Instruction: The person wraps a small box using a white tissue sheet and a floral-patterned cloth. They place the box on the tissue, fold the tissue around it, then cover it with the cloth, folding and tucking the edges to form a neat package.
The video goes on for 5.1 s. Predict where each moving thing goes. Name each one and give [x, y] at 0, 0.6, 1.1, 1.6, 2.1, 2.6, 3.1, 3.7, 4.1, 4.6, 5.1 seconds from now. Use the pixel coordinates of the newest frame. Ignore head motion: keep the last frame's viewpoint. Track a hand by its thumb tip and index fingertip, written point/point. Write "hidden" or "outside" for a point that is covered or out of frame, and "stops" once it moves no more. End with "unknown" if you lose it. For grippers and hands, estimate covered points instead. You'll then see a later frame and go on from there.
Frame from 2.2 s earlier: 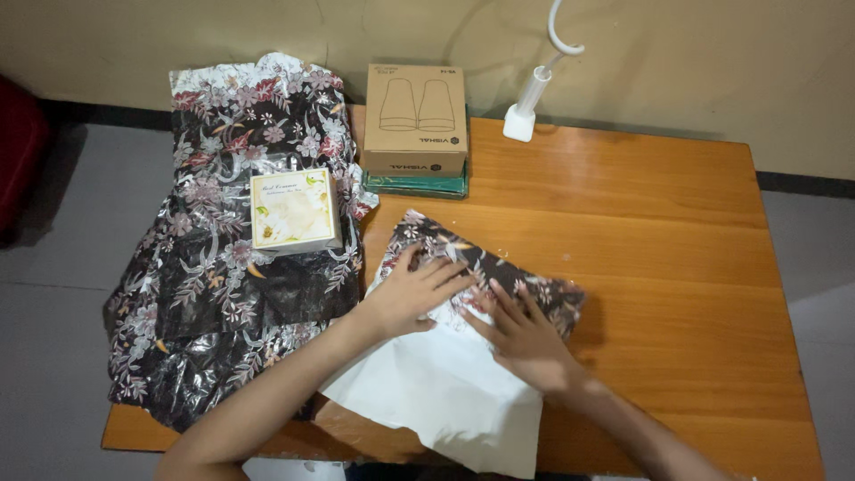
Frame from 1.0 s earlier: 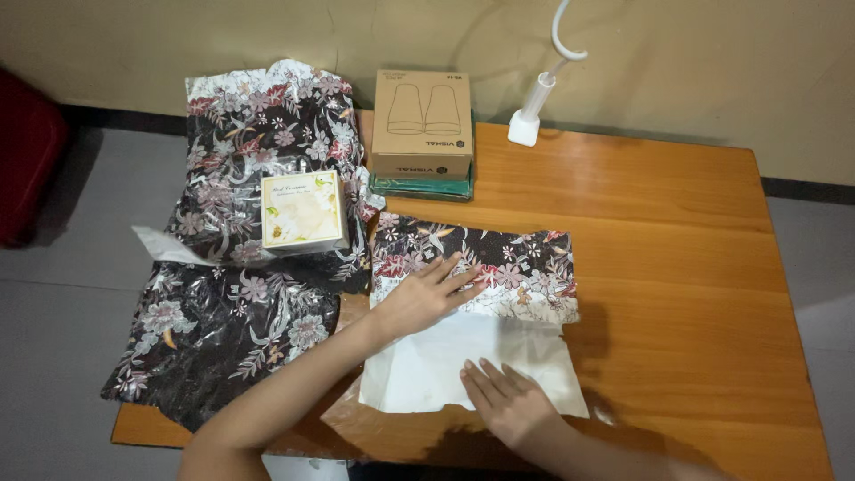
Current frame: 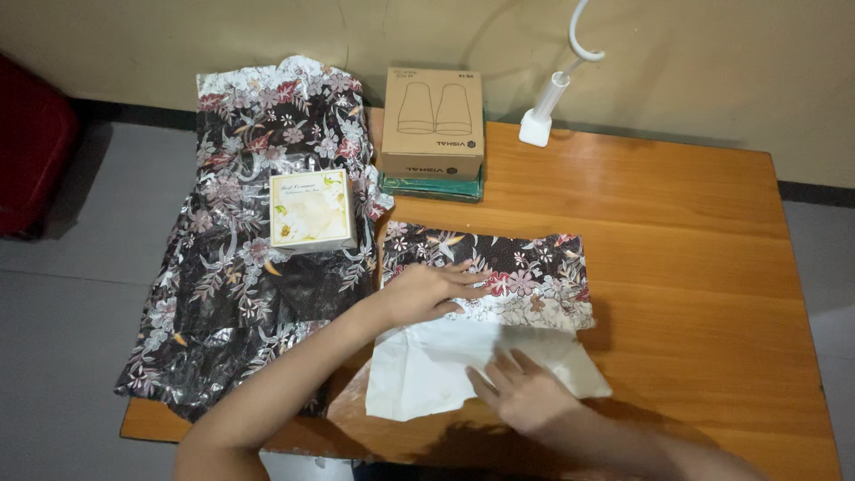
small floral wrapping sheet with white underside: [484, 318] [485, 317] [487, 274] [486, 273] [482, 268] [477, 272] [474, 277] [480, 278] [482, 279] [481, 288] [478, 291]
left hand: [452, 308]/[488, 293] [454, 310]/[486, 291] [456, 309]/[460, 305] [424, 216]/[442, 255] [412, 251]/[387, 236] [391, 283]/[382, 247] [491, 323]/[488, 270] [468, 270]/[473, 227] [468, 271]/[466, 234] [467, 271]/[467, 240] [469, 267]/[469, 225]
right hand: [502, 397]/[475, 368] [473, 404]/[459, 366] [491, 320]/[488, 307] [468, 256]/[484, 244] [465, 245]/[470, 234] [461, 245]/[474, 236] [467, 243]/[469, 239] [515, 265]/[536, 255] [518, 263]/[528, 261] [514, 263]/[516, 260] [504, 272]/[504, 260]

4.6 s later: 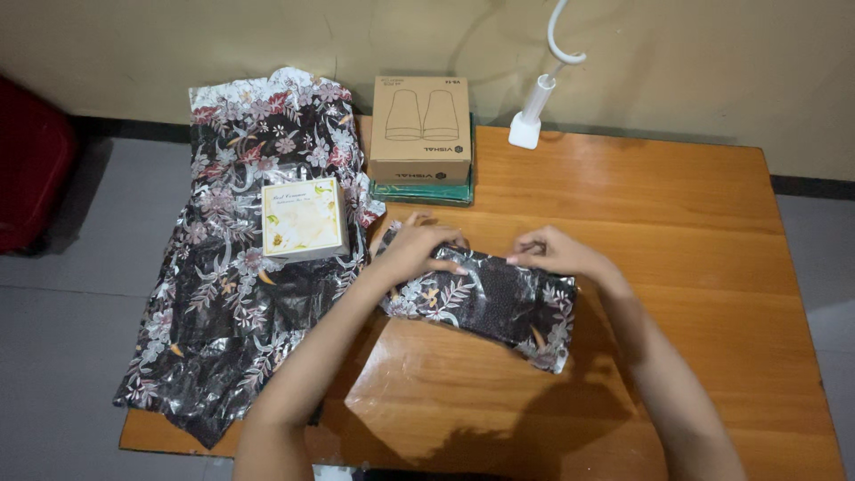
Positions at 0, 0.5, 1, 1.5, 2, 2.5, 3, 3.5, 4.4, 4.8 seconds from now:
left hand: [463, 277]/[463, 246] [465, 273]/[464, 232] [500, 335]/[476, 276] [520, 331]/[486, 274] [520, 330]/[490, 272] [518, 332]/[487, 271] [514, 320]/[486, 262] [475, 285]/[484, 253] [474, 282]/[479, 264] [474, 290]/[478, 270]
right hand: [510, 268]/[512, 264] [501, 277]/[501, 265] [502, 275]/[502, 266] [450, 253]/[463, 238] [431, 229]/[444, 227] [512, 273]/[508, 256] [504, 278]/[502, 272] [505, 267]/[492, 253] [513, 296]/[486, 263] [503, 297]/[485, 280]

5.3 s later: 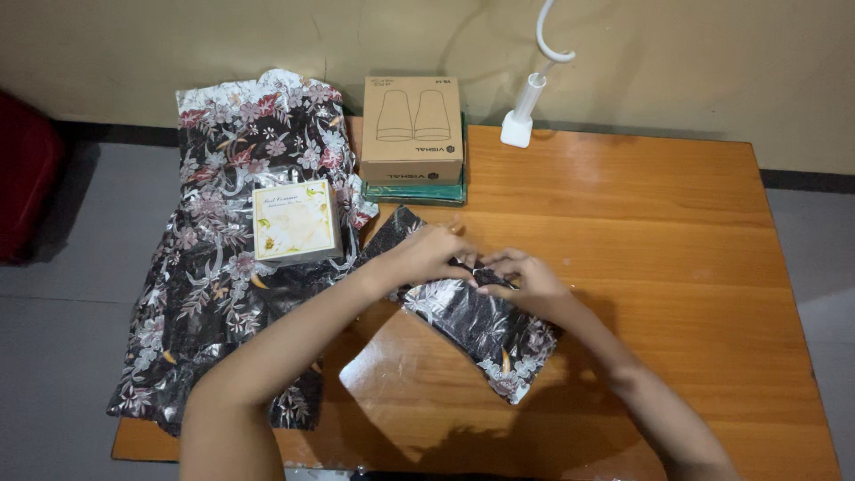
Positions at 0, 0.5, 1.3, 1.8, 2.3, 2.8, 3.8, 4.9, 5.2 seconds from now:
left hand: [471, 285]/[470, 261] [466, 282]/[465, 265] [469, 279]/[475, 262] [472, 305]/[469, 283] [470, 315]/[477, 280] stops
right hand: [480, 297]/[491, 282] [485, 290]/[498, 286] [487, 284]/[487, 269] [487, 280]/[488, 267] [571, 241]/[569, 242] [567, 263]/[574, 255] [570, 258]/[579, 257] [492, 265]/[496, 258] [490, 264]/[496, 251]

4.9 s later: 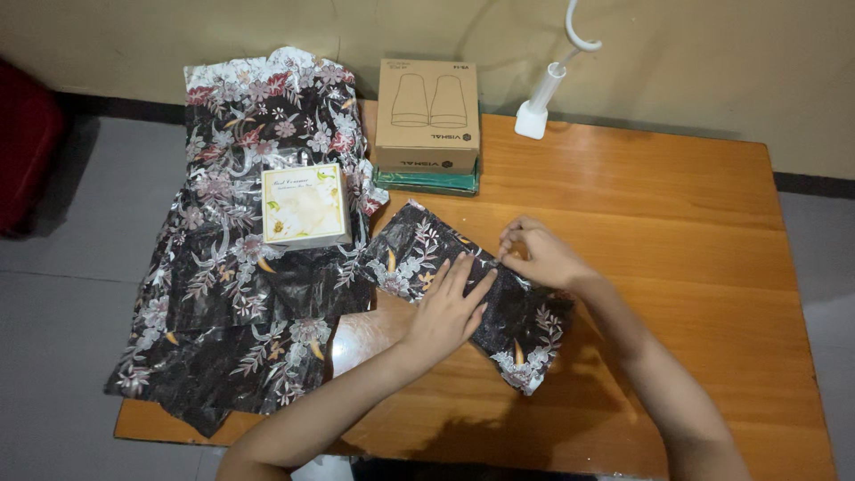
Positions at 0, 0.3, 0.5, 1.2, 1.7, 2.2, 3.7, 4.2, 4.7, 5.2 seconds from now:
small floral wrapping sheet with white underside: [468, 294] [469, 294] [469, 295] [468, 295] [465, 293] [464, 293] [467, 288] [488, 280] stops
left hand: [481, 307]/[492, 270] [483, 306]/[492, 269] [484, 306]/[492, 270] [483, 306]/[493, 270] [479, 309]/[492, 273] [474, 312]/[500, 281] [454, 255]/[445, 231] [419, 273]/[434, 255] [435, 281]/[482, 269] [426, 271]/[437, 257]
right hand: [504, 258]/[507, 251] [502, 257]/[507, 244] [501, 258]/[509, 246] [499, 261]/[503, 251] [522, 269]/[500, 258] [525, 269]/[500, 252] [489, 368]/[479, 336] [552, 337]/[529, 298] [514, 324]/[491, 296] [505, 325]/[496, 301]

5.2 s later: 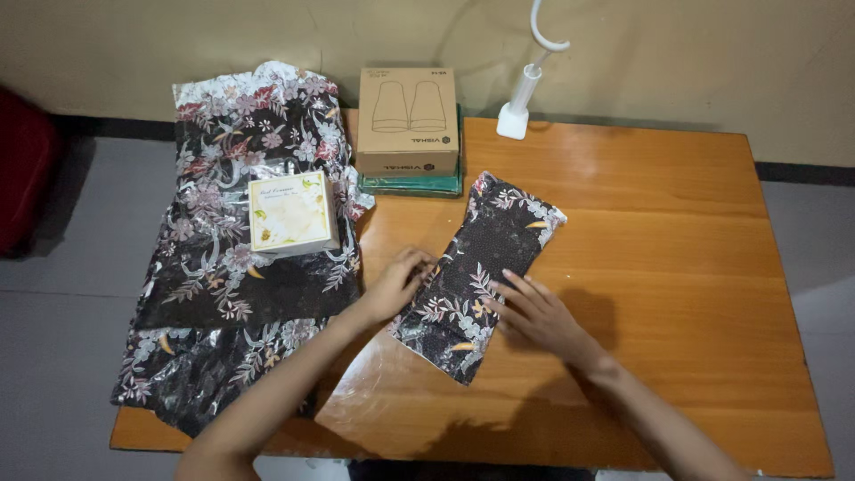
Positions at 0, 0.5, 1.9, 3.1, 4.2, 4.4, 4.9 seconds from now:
small floral wrapping sheet with white underside: [480, 275] [500, 280] [564, 334] [507, 301] [508, 266] stops
small dark green box: hidden [495, 291] [544, 335] hidden hidden hidden hidden
left hand: [419, 273]/[429, 258] [454, 286]/[455, 252] [474, 351]/[445, 285] [456, 352]/[488, 333] [427, 329]/[449, 321] [432, 337]/[443, 322] [472, 363]/[506, 342]
right hand: [499, 322]/[488, 298] [505, 301]/[540, 262] [560, 344]/[585, 301] [564, 337]/[514, 313] [548, 350]/[526, 339] [546, 345]/[524, 334] [535, 354]/[513, 341]

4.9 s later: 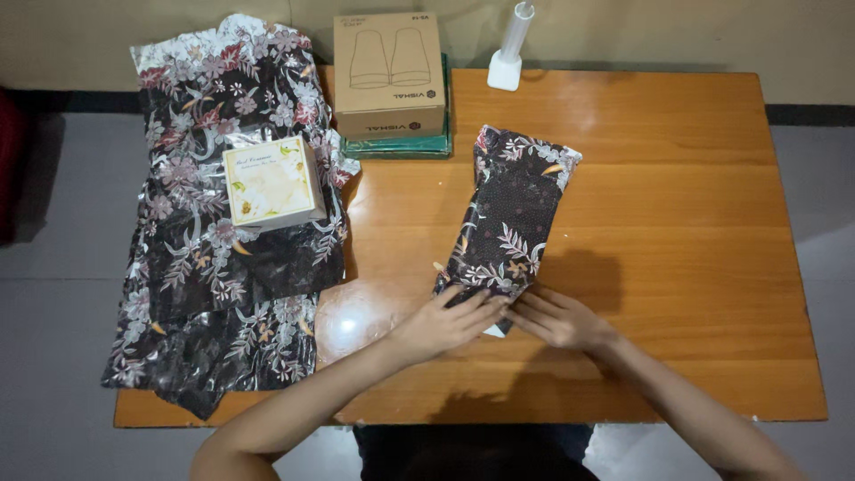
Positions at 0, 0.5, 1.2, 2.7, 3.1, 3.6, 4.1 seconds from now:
small floral wrapping sheet with white underside: [505, 230] [504, 231] [505, 229] [505, 230] [499, 216] [500, 260] [526, 298]
left hand: [469, 332]/[503, 309] [483, 334]/[485, 292] [458, 298]/[443, 279] [444, 266]/[486, 237] [444, 230]/[470, 208] [465, 285]/[472, 207] [479, 292]/[462, 240]
right hand: [533, 320]/[510, 307] [522, 324]/[507, 309] [519, 325]/[497, 308] [543, 265]/[516, 242] [527, 263]/[505, 230] [533, 270]/[540, 225] [631, 252]/[613, 219]

